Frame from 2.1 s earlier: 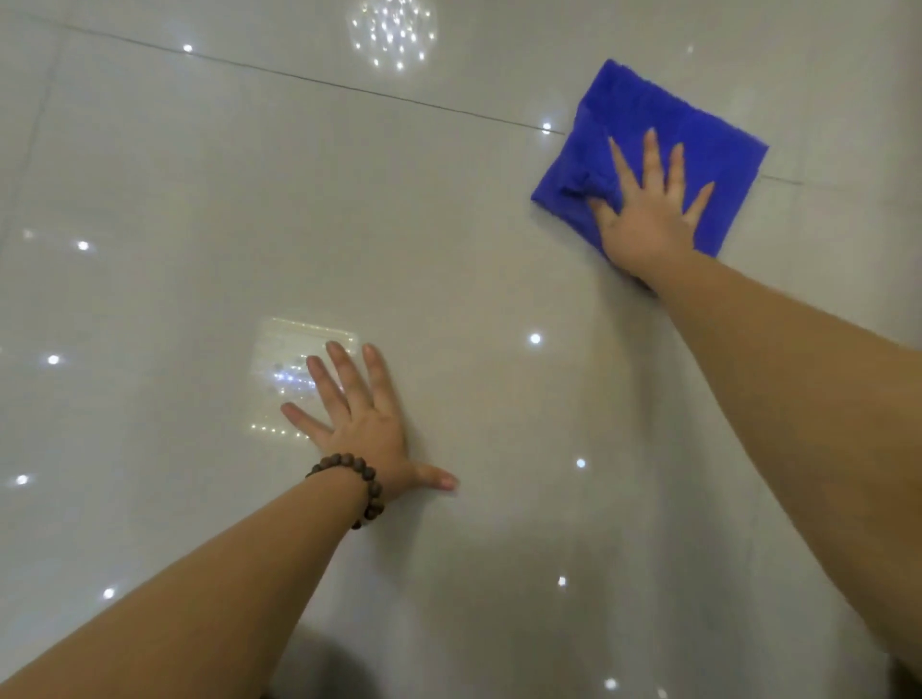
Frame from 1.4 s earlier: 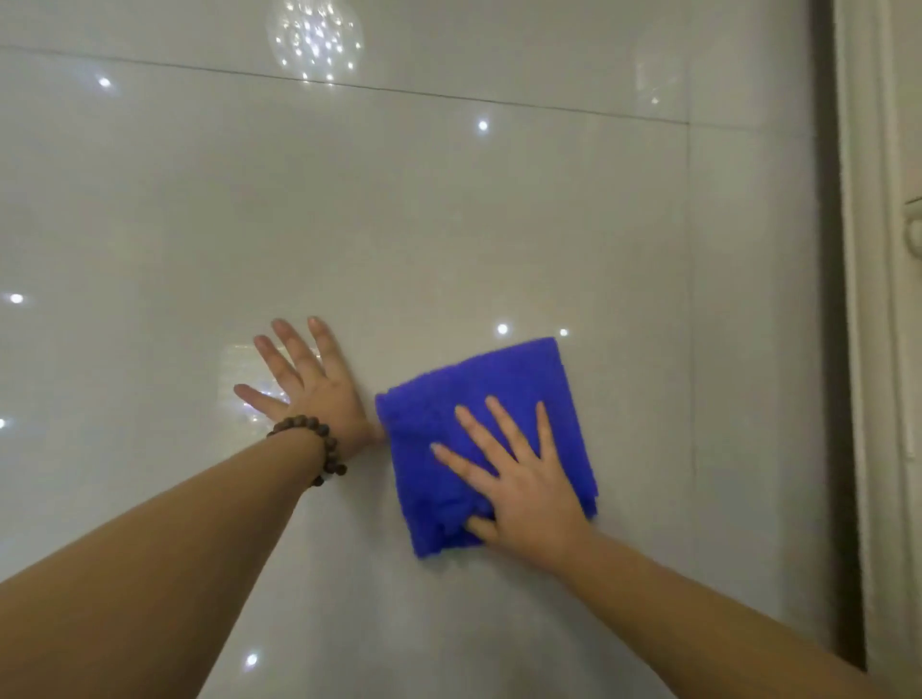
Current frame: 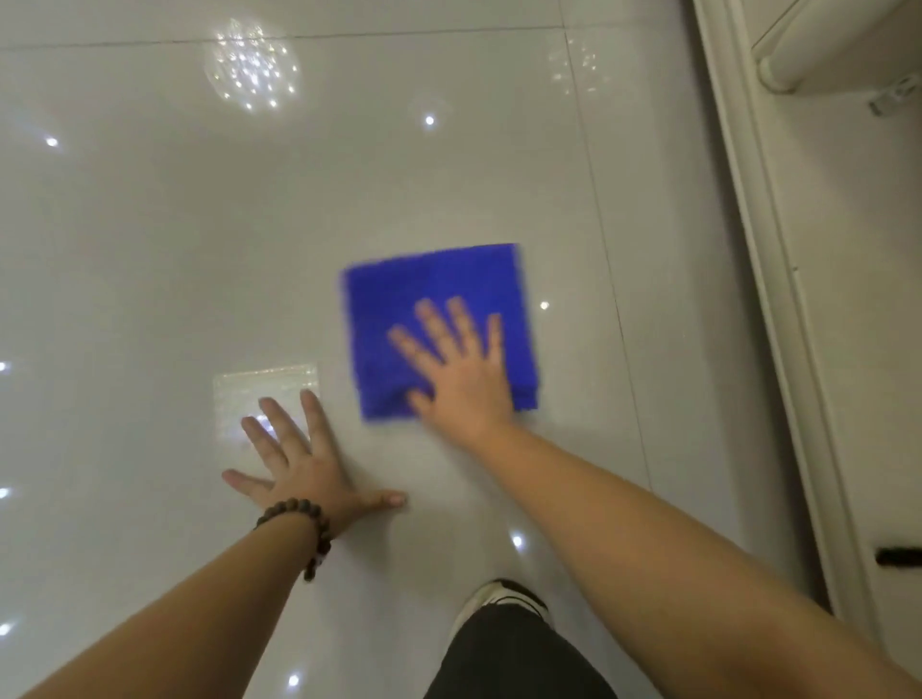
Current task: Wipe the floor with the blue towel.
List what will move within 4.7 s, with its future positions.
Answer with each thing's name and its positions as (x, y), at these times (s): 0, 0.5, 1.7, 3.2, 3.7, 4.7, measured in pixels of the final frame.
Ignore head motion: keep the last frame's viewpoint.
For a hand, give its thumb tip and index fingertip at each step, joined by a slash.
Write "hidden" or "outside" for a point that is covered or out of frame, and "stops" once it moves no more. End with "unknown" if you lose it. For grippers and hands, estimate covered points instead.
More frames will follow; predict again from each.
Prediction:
blue towel: (439, 333) (476, 391) (525, 516) (234, 518) (26, 406) (61, 443)
left hand: (417, 493)/(295, 390) (416, 497)/(302, 393) (323, 562)/(183, 516) outside (10, 609)/outside (4, 610)/outside
right hand: (411, 390)/(401, 328) (448, 449)/(437, 387) (451, 566)/(459, 479) (228, 592)/(178, 545) (35, 466)/outside (16, 487)/outside

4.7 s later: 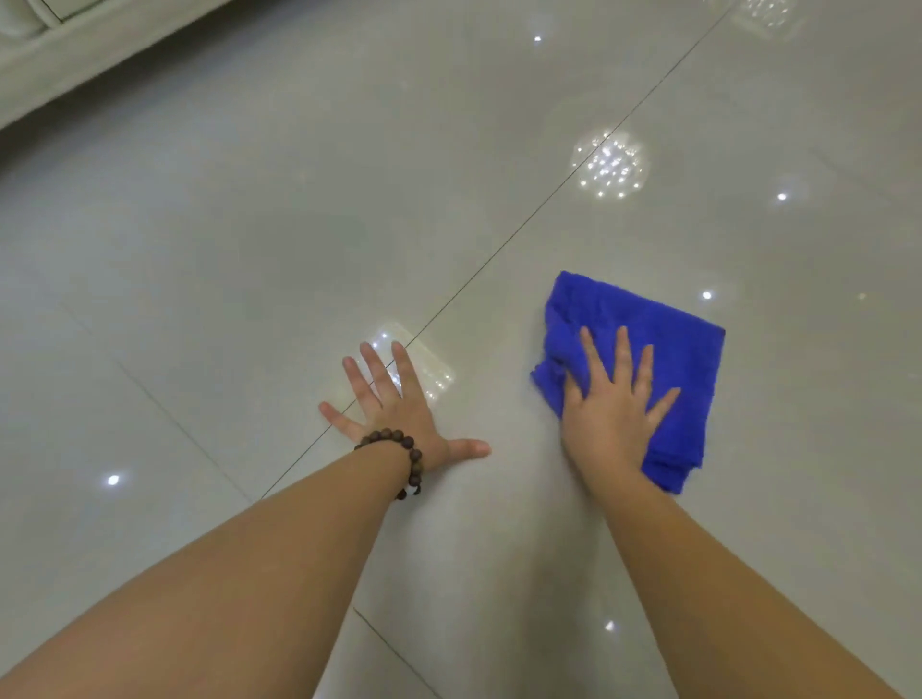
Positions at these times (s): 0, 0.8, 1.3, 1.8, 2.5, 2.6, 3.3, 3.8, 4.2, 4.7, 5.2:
blue towel: (632, 378) (460, 504) (353, 426) (488, 453) (474, 409) (388, 443) (609, 543) (582, 665) outside outside outside
left hand: (495, 444)/(389, 343) (384, 569)/(256, 471) (375, 561)/(239, 471) (364, 543)/(259, 472) (366, 531)/(265, 467) (364, 533)/(265, 469) (377, 693)/(277, 595) (374, 689)/(275, 597) (374, 684)/(279, 591) outside outside
right hand: (563, 371)/(589, 329) (406, 545)/(442, 454) (332, 468)/(319, 410) (435, 491)/(453, 415) (425, 428)/(446, 371) (355, 499)/(349, 438) (556, 545)/(589, 499) (512, 660)/(555, 606) outside/(644, 657) outside outside

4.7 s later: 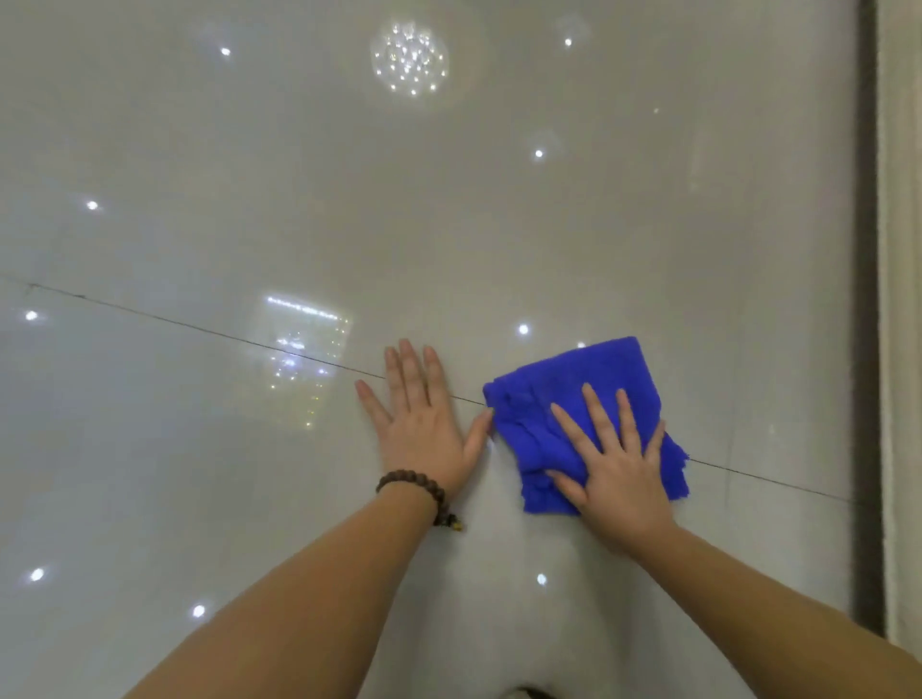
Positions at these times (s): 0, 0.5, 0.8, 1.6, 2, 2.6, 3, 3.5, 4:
blue towel: (583, 425) (616, 437) (682, 283) (710, 317) (675, 503) (618, 527) (597, 587) (579, 620) (435, 503)
left hand: (482, 404)/(419, 352) (498, 403)/(434, 350) (508, 401)/(443, 349) (509, 404)/(446, 346) (390, 506)/(309, 456) (319, 551)/(227, 497) (344, 578)/(236, 501) (379, 592)/(276, 505) (377, 574)/(281, 499)
right hand: (545, 462)/(558, 407) (576, 482)/(587, 423) (651, 306)/(662, 265) (668, 326)/(690, 292) (647, 546)/(656, 484) (586, 563)/(598, 505) (574, 626)/(583, 560) (526, 661)/(547, 581) (412, 555)/(402, 494)

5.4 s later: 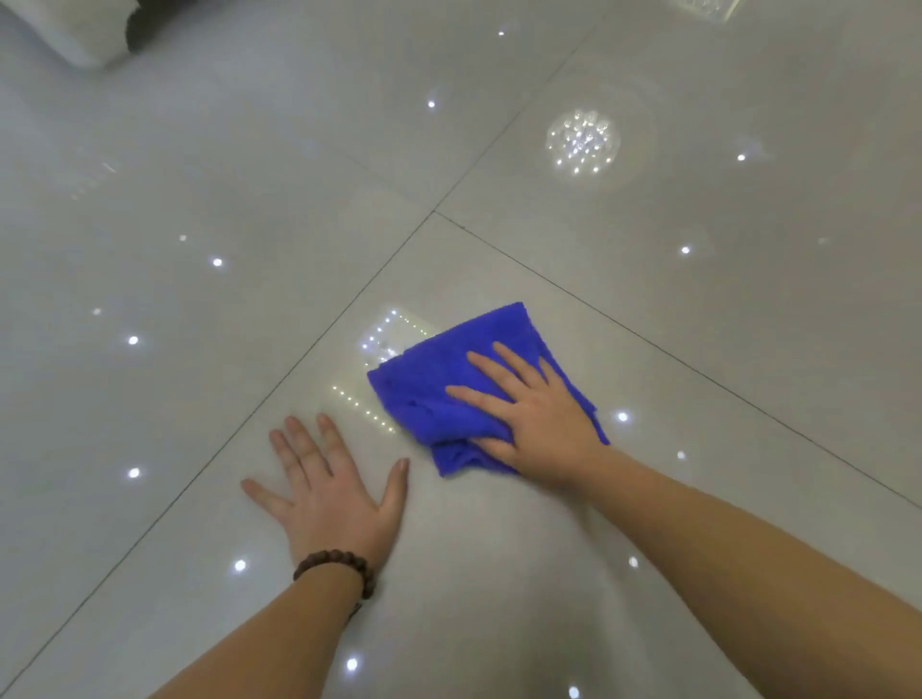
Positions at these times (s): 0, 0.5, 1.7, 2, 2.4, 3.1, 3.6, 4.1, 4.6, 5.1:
blue towel: (483, 391) (318, 322) (317, 449) (202, 425) (374, 474) (548, 598) outside outside outside outside
left hand: (396, 456)/(318, 420) (392, 457)/(319, 429) (225, 565)/(132, 543) (220, 564)/(125, 542) (216, 565)/(117, 542) (465, 663)/(401, 588) outside/(579, 655) outside/(526, 686) outside outside/(510, 684)
right hand: (471, 433)/(455, 382) (305, 365)/(293, 320) (265, 487)/(290, 424) (170, 467)/(179, 407) (325, 502)/(358, 447) (513, 656)/(518, 581) outside/(673, 693) outside outside outside

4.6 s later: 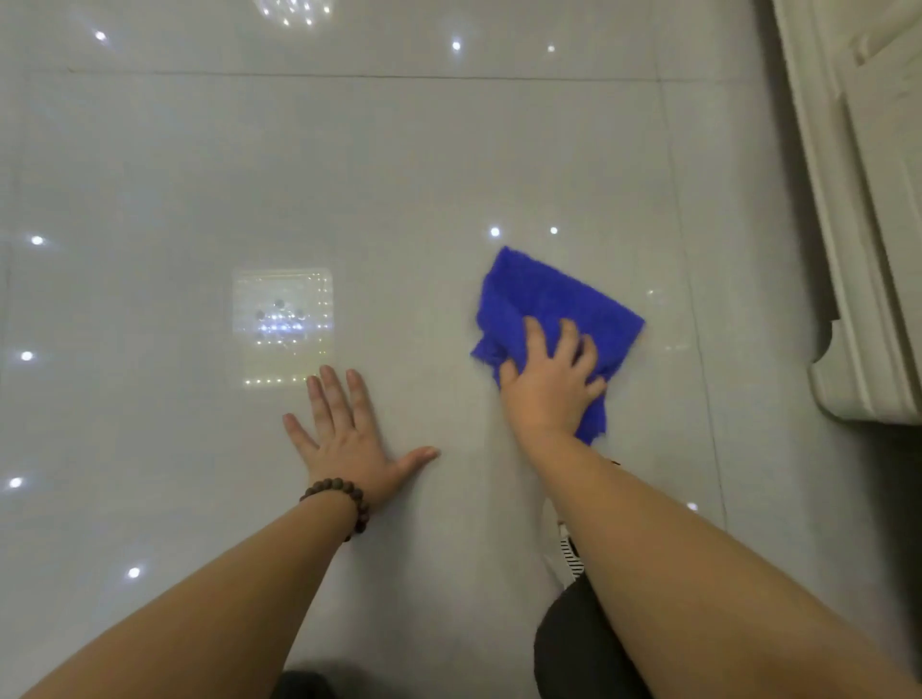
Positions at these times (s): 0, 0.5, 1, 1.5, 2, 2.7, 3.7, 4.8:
blue towel: (558, 337) (547, 292) (763, 178) hidden hidden hidden hidden outside
left hand: (438, 438)/(343, 366) (438, 430)/(341, 364) (433, 332)/(272, 275) unknown
right hand: (506, 361)/(530, 320) (537, 317)/(527, 276) (778, 251)/(747, 160) unknown

